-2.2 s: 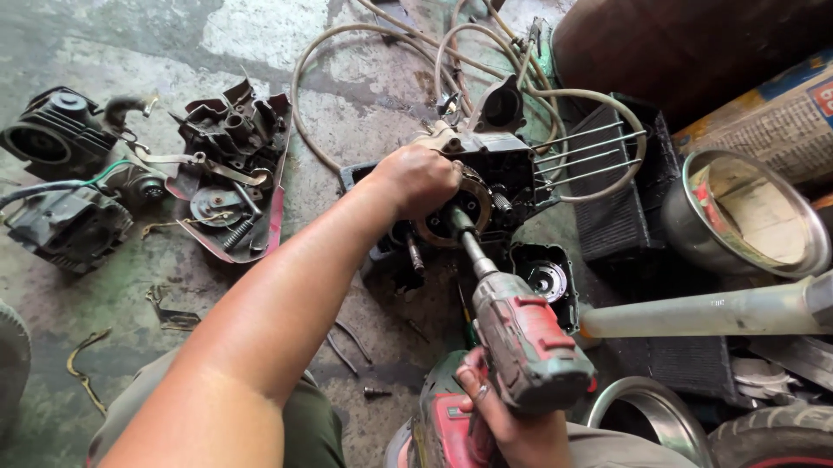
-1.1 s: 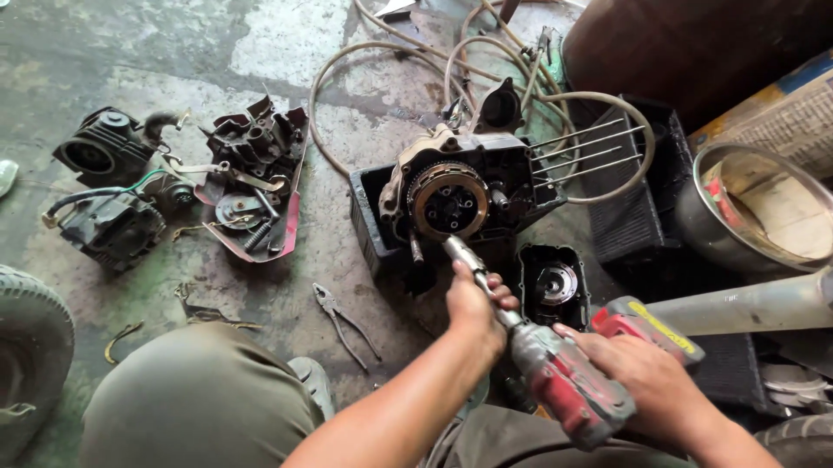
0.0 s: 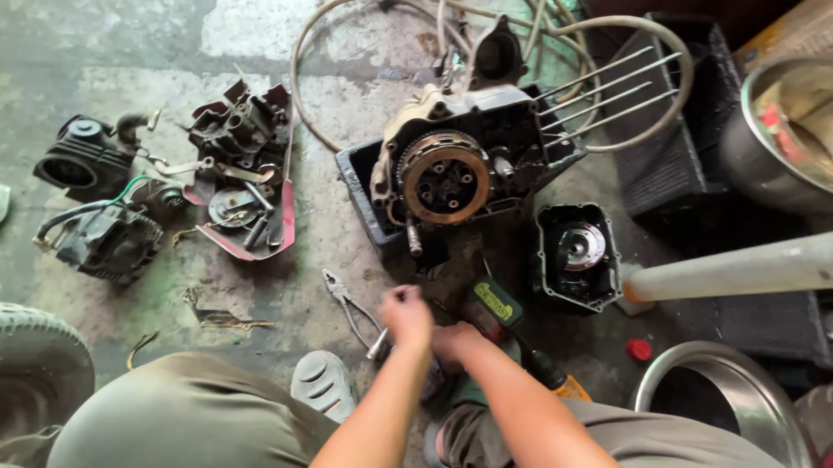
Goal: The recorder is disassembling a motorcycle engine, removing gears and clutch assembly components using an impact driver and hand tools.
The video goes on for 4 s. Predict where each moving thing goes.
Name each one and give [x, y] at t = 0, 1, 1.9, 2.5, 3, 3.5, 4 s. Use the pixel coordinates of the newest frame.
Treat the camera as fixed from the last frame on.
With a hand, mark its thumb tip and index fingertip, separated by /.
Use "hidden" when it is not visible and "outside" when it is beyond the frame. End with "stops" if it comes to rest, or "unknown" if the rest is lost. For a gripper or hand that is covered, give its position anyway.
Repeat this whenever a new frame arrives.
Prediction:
red cordless impact driver: [462, 341] [446, 354] stops
long steel socket extension: [380, 343] [407, 322] stops
round bronze-rimmed clutch hub: [446, 185] [453, 178] [455, 177] [455, 176] [474, 177] [476, 176] [481, 179]
left hand: [417, 289]/[411, 294] [434, 188]/[460, 133] [449, 175]/[462, 130] [425, 165]/[438, 160] [440, 157]/[418, 164] [443, 164]/[421, 165] [446, 164]/[424, 166]
right hand: [443, 349]/[426, 332] [463, 212]/[439, 207] [463, 211]/[437, 204] [466, 208]/[435, 202] [458, 199]/[471, 196] [456, 197]/[467, 198] [461, 201]/[475, 203]

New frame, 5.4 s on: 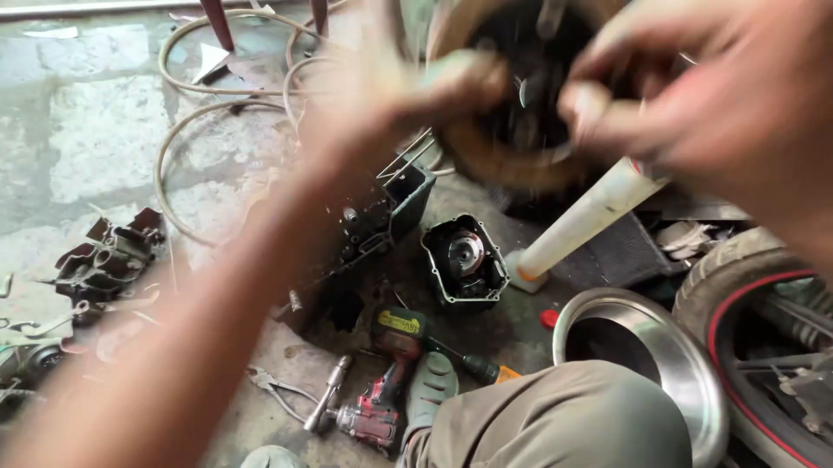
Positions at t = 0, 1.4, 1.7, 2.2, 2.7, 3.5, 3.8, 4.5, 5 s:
round bronze-rimmed clutch hub: [527, 85] [443, 285] [440, 291] [406, 298] [422, 283] [471, 259] [473, 258] [435, 250] [448, 267]
grey clutch pressure plate with posts: hidden hidden hidden hidden hidden [476, 259] [478, 261] [441, 251] [452, 267]
right hand: [558, 105]/[574, 78] [454, 291]/[448, 285] [455, 260]/[450, 255] [477, 256]/[474, 251] [432, 271]/[432, 253] [472, 242]/[443, 250] [463, 257]/[437, 254] [459, 264]/[457, 269] [458, 301]/[445, 221]

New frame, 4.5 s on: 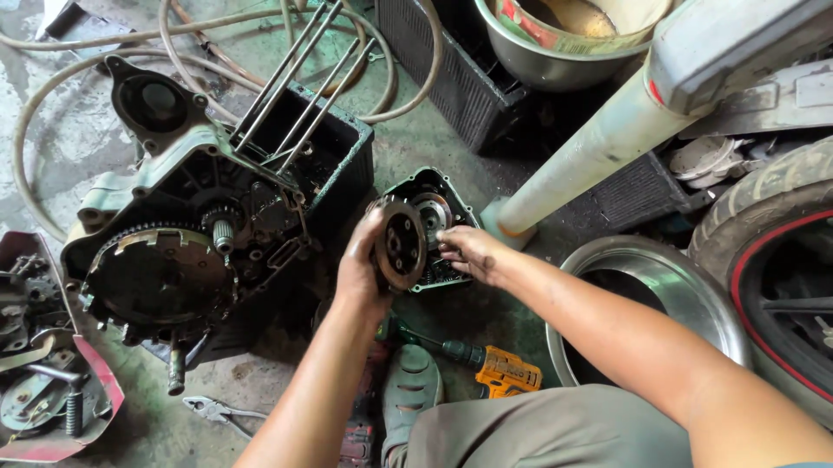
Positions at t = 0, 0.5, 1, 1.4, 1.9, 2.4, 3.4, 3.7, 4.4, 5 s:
round bronze-rimmed clutch hub: [397, 244] [416, 265] [539, 248] [534, 260] [508, 282] [548, 246] [543, 219] [538, 221] [461, 277] [419, 290]
grey clutch pressure plate with posts: [405, 244] [420, 264] [518, 250] [515, 264] [490, 289] [530, 248] [527, 220] [523, 222] [437, 278] [392, 294]
stack of thin clutch rings: hidden hidden hidden hidden hidden hidden hidden hidden [449, 276] [405, 291]
left hand: [382, 216]/[393, 202] [401, 245]/[400, 222] [507, 293]/[482, 239] [492, 291]/[481, 263] [461, 299]/[458, 264] [367, 279]/[357, 276] [455, 314]/[457, 317] [464, 275]/[464, 268] [469, 322]/[434, 212] [422, 352]/[392, 232]
right hand: [439, 235]/[439, 237] [433, 308]/[405, 204] [588, 266]/[508, 217] [583, 279]/[514, 251] [549, 297]/[479, 244] [589, 254]/[536, 234] [582, 220]/[533, 205] [577, 223]/[532, 213] [479, 320]/[440, 211] [457, 341]/[409, 217]

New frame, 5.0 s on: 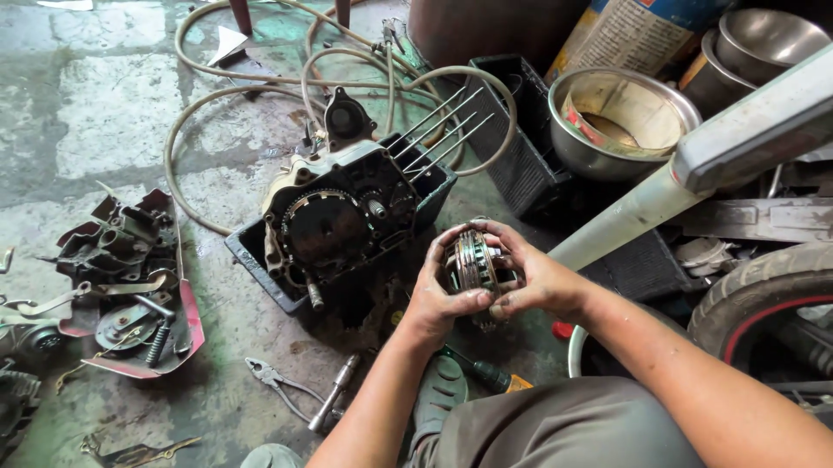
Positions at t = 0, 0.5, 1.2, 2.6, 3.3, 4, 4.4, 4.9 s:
round bronze-rimmed clutch hub: [479, 270] [488, 272] [485, 274] [488, 267] [494, 301] [569, 266] [574, 272] [557, 278]
grey clutch pressure plate with posts: [458, 270] [461, 277] [455, 268] [447, 287] [463, 288] [435, 312] [470, 287] [476, 279]
dark toothed clutch friction ring: hidden hidden hidden hidden [469, 298] [515, 248] [522, 255] [503, 257]
stack of thin clutch rings: [469, 269] [481, 269] [474, 270] [467, 266] [471, 303] [536, 259] [544, 265] [524, 269]
left hand: [486, 300]/[466, 228] [494, 302]/[472, 226] [484, 289]/[470, 229] [414, 254]/[444, 239] [431, 255]/[456, 251] [415, 301]/[414, 285] [460, 275]/[462, 269] [492, 269]/[493, 264]
right hand: [499, 313]/[474, 225] [487, 324]/[476, 218] [486, 323]/[471, 227] [500, 300]/[485, 227] [492, 290]/[478, 276] [579, 249]/[571, 238] [587, 252]/[577, 245] [569, 258]/[567, 247]

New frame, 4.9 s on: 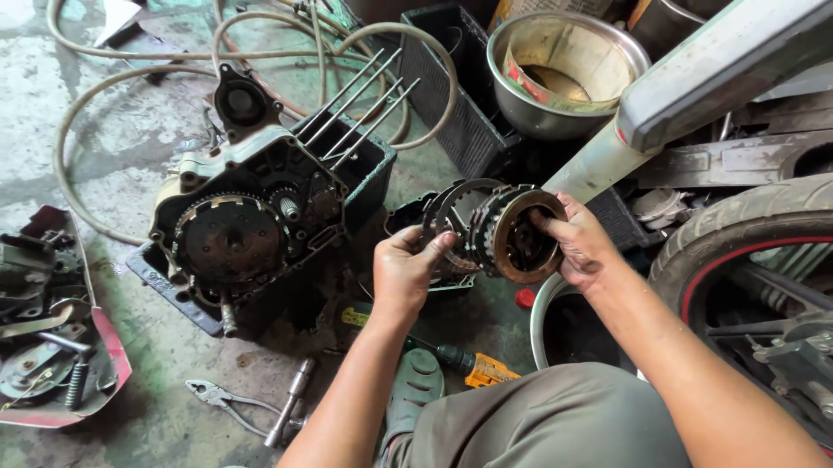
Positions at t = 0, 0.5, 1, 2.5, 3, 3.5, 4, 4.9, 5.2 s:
round bronze-rimmed clutch hub: [523, 235] [526, 239] [526, 244] [495, 254] [502, 243] [514, 233] [494, 241] [474, 257] [447, 238]
dark toothed clutch friction ring: [458, 224] [419, 241] [399, 206] [385, 181] stops
dark toothed clutch friction ring: hidden hidden hidden [381, 232] [387, 241] [433, 177] stops
stack of thin clutch rings: [488, 230] [488, 236] [488, 241] [455, 259] [469, 248] [482, 236] [465, 239] [444, 254] [420, 238]
left hand: [451, 236]/[452, 230] [416, 240]/[406, 242] [404, 193]/[389, 197] [390, 233]/[377, 243] [401, 240]/[393, 238] [457, 226]/[453, 221] [456, 242]/[465, 240] [445, 259]/[442, 250] [430, 249]/[421, 241]
right hand: [534, 213]/[531, 201] [535, 221]/[531, 208] [534, 224]/[528, 211] [502, 236]/[500, 227] [509, 227]/[511, 219] [529, 221]/[526, 211] [501, 225]/[491, 207] [480, 240]/[476, 217] [454, 256]/[441, 231]

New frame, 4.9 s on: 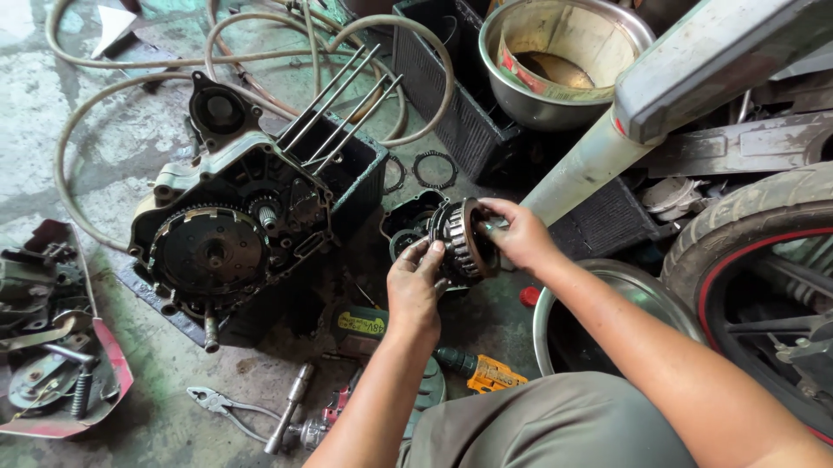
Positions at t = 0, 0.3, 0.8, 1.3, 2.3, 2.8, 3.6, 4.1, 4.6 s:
round bronze-rimmed clutch hub: [469, 241] [440, 223] [430, 231] [442, 261] stops
dark toothed clutch friction ring: hidden hidden hidden [378, 252] [448, 202] [454, 200] [467, 197] stops
dark toothed clutch friction ring: hidden hidden hidden hidden hidden [400, 265] [435, 162] [430, 178] [430, 178]
smooth steel clutch ring: hidden hidden hidden hidden hidden hidden [382, 275] [431, 264] [439, 267]
stack of thin clutch rings: [442, 241] [417, 225] [409, 231] [364, 250] [382, 313] [385, 268] [368, 277] [357, 284] [358, 300]
left hand: [440, 244]/[439, 236] [426, 235]/[418, 228] [422, 242]/[400, 232] [366, 254]/[354, 240] [374, 319]/[366, 304] [363, 270]/[360, 261] [355, 279]/[346, 278] [345, 278]/[350, 273] [339, 290]/[347, 291]
right hand: [479, 225]/[475, 202] [451, 241]/[438, 217] [439, 257]/[448, 247] [442, 281]/[452, 269] [461, 209]/[463, 201] [444, 253]/[438, 241] [471, 195]/[466, 196] [448, 254]/[443, 249] [469, 236]/[474, 232]

